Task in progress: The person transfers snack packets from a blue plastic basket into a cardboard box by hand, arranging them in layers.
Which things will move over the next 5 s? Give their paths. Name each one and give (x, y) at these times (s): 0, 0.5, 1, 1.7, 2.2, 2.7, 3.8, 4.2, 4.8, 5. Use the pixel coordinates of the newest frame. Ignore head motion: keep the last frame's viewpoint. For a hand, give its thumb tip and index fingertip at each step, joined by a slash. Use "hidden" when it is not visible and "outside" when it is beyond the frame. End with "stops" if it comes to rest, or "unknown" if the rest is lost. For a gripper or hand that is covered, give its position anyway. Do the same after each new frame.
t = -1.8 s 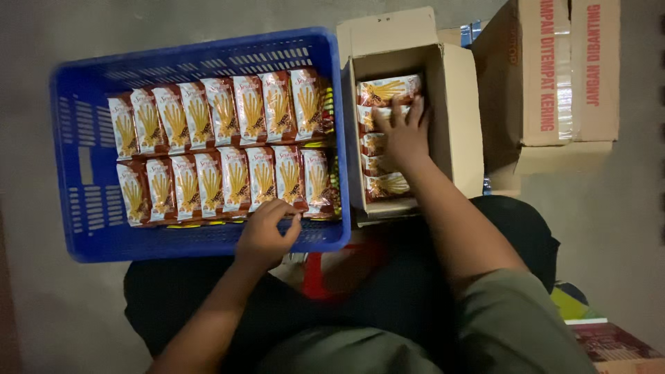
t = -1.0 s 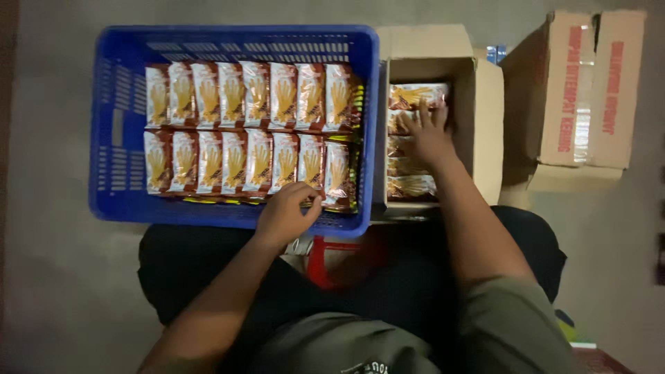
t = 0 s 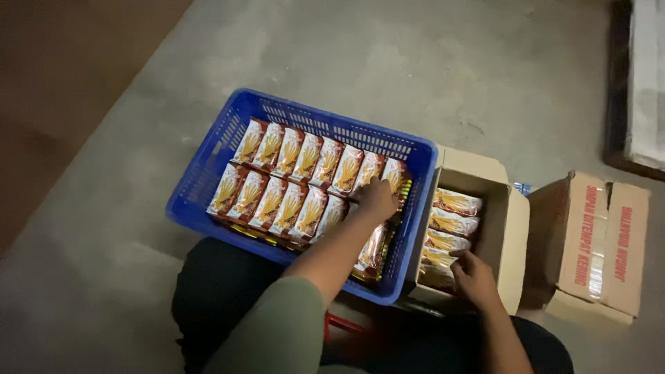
white and brown snack packet: (392, 178) (394, 178) (394, 184) (404, 286) (451, 258) (447, 237) stops
left hand: (398, 203)/(387, 194) (390, 201)/(387, 189) (377, 209)/(380, 195) (378, 306)/(393, 295) (365, 281)/(369, 265) (363, 281)/(365, 276) (363, 275)/(363, 272) (363, 275)/(363, 272) (360, 276)/(359, 271) (357, 255)/(352, 251)
right hand: (454, 269)/(450, 260) (455, 267)/(449, 259) (455, 266)/(454, 259) (423, 311)/(420, 277) (470, 292)/(478, 268) (467, 253)/(464, 236) (422, 270)/(427, 240) (418, 271)/(426, 242) (450, 267)/(444, 252) (443, 297)/(443, 277)

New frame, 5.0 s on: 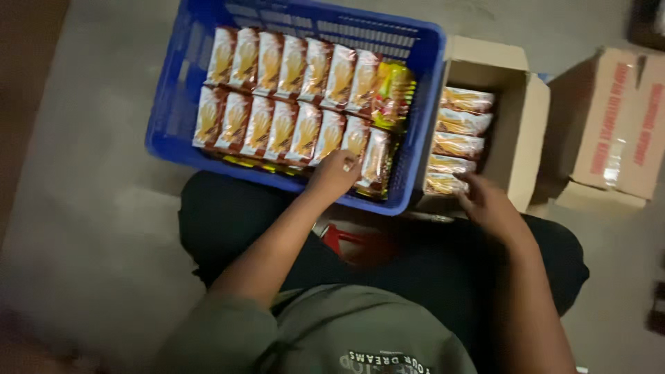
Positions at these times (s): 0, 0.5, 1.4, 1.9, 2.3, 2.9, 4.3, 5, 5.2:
white and brown snack packet: (354, 139) (354, 139) (354, 137) (389, 170) (430, 198) (490, 161) (454, 160) (443, 161) (454, 163)
left hand: (363, 170)/(357, 167) (371, 167)/(353, 151) (366, 165)/(348, 157) (363, 191)/(373, 167) (408, 216)/(424, 190) (372, 183)/(369, 177) (371, 170)/(367, 177) (370, 164)/(366, 177) (373, 175)/(368, 180)
right hand: (456, 202)/(455, 182) (463, 191)/(458, 186) (449, 191)/(452, 184) (453, 185)/(455, 169) (448, 222)/(446, 190) (512, 188)/(520, 164) (436, 180)/(435, 175) (436, 183)/(447, 170) (446, 170)/(452, 163)

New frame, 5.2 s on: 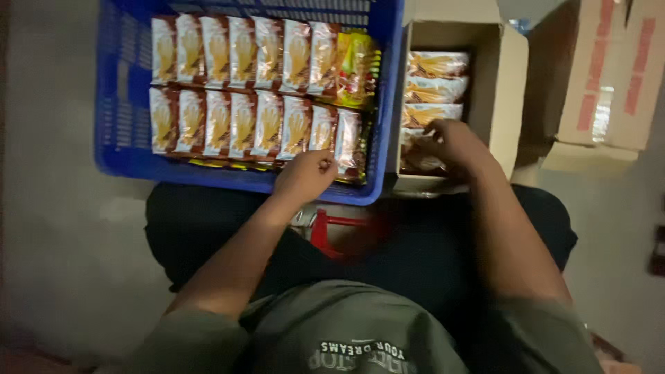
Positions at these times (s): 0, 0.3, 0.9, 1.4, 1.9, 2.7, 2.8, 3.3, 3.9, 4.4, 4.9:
white and brown snack packet: (348, 143) (348, 143) (350, 130) (321, 128) (407, 195) (445, 133) (436, 142) (421, 159) (412, 160) (411, 159) (428, 162)
left hand: (337, 168)/(334, 173) (357, 158)/(334, 141) (351, 157)/(335, 137) (311, 168)/(302, 136) (384, 222)/(399, 189) (365, 181)/(365, 173) (364, 177)/(362, 172) (365, 169)/(363, 171) (367, 168)/(364, 167) (362, 168)/(358, 169) (357, 171)/(354, 172)
right hand: (418, 149)/(425, 140) (441, 172)/(440, 166) (442, 178)/(434, 168) (430, 173)/(431, 166) (442, 220)/(430, 180) (485, 144)/(492, 139) (471, 146)/(471, 142) (444, 158)/(446, 160) (422, 159)/(427, 147) (410, 163)/(405, 161) (420, 144)/(425, 139)

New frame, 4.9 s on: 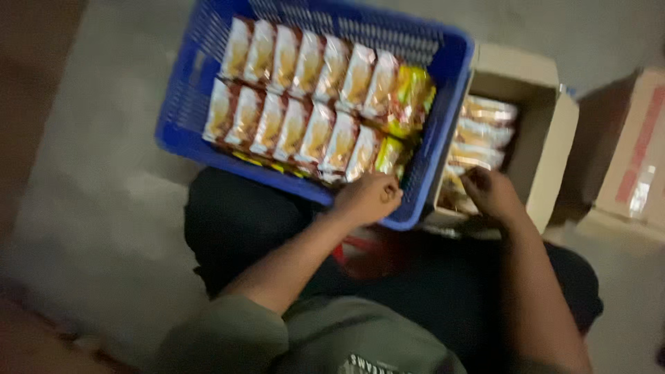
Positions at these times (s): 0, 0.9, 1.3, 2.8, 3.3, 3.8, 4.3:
white and brown snack packet: (381, 85) (386, 84) (390, 90) (486, 168) (487, 111) (475, 116) (482, 115)
left hand: (398, 197)/(394, 197) (395, 131)/(382, 105) (386, 125)/(368, 99) (395, 217)/(397, 201) (403, 211)/(399, 210) (398, 207)/(396, 208) (399, 206)/(395, 207)
right hand: (458, 184)/(461, 180) (480, 197)/(475, 193) (478, 195)/(475, 190) (508, 208)/(528, 192) (523, 125)/(526, 116) (472, 136)/(492, 106) (468, 143)/(492, 110)

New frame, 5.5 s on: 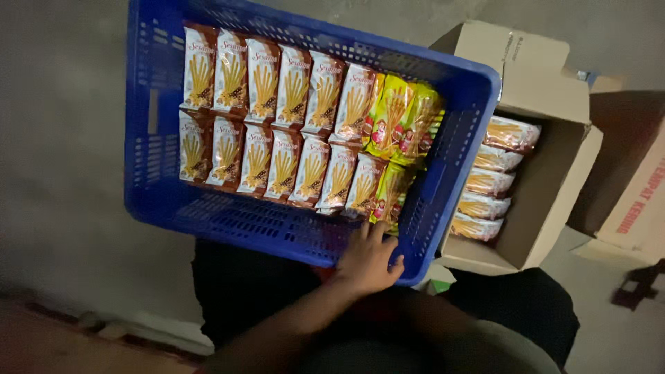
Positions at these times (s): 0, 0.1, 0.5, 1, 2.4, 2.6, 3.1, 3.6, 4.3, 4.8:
white and brown snack packet: (364, 186) (364, 186) (364, 186) (364, 186) (394, 190) (401, 208) (420, 326) (473, 307) (508, 186) (496, 177)
blue plastic basket: (303, 130) (304, 132) (310, 201) (304, 211) (313, 169) stops
left hand: (401, 264)/(391, 253) (402, 263)/(392, 254) (405, 278)/(401, 269) (399, 272)/(394, 260) (386, 225)/(377, 201) (386, 242)/(379, 213) (396, 346)/(413, 319) (431, 350)/(432, 302) (416, 297)/(409, 274) (412, 291)/(411, 274)
right hand: (389, 274)/(399, 277) (391, 271)/(402, 275) (378, 321)/(391, 321) (486, 292)/(477, 289) (471, 265)/(466, 261) (475, 269)/(468, 267) (446, 349)/(450, 332) (495, 339)/(510, 323) (536, 211)/(540, 199) (518, 190)/(523, 184)

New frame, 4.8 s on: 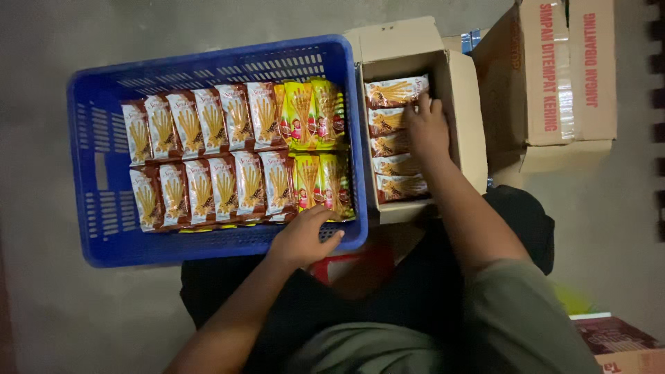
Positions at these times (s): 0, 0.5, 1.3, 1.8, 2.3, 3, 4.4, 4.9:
white and brown snack packet: (277, 183) (277, 183) (277, 183) (277, 183) (270, 168) (269, 178) (424, 180) (396, 149)
left hand: (339, 239)/(338, 226) (338, 239)/(337, 227) (337, 233)/(334, 224) (275, 209)/(261, 204) (292, 199)/(264, 183) (278, 203)/(265, 200) (339, 242)/(329, 230) (338, 234)/(336, 229)
right hand: (413, 124)/(412, 116) (383, 148)/(384, 125) (410, 186)/(394, 164) (415, 205)/(399, 200) (409, 197)/(399, 194) (407, 198)/(402, 193) (457, 210)/(459, 191) (428, 155)/(421, 140)

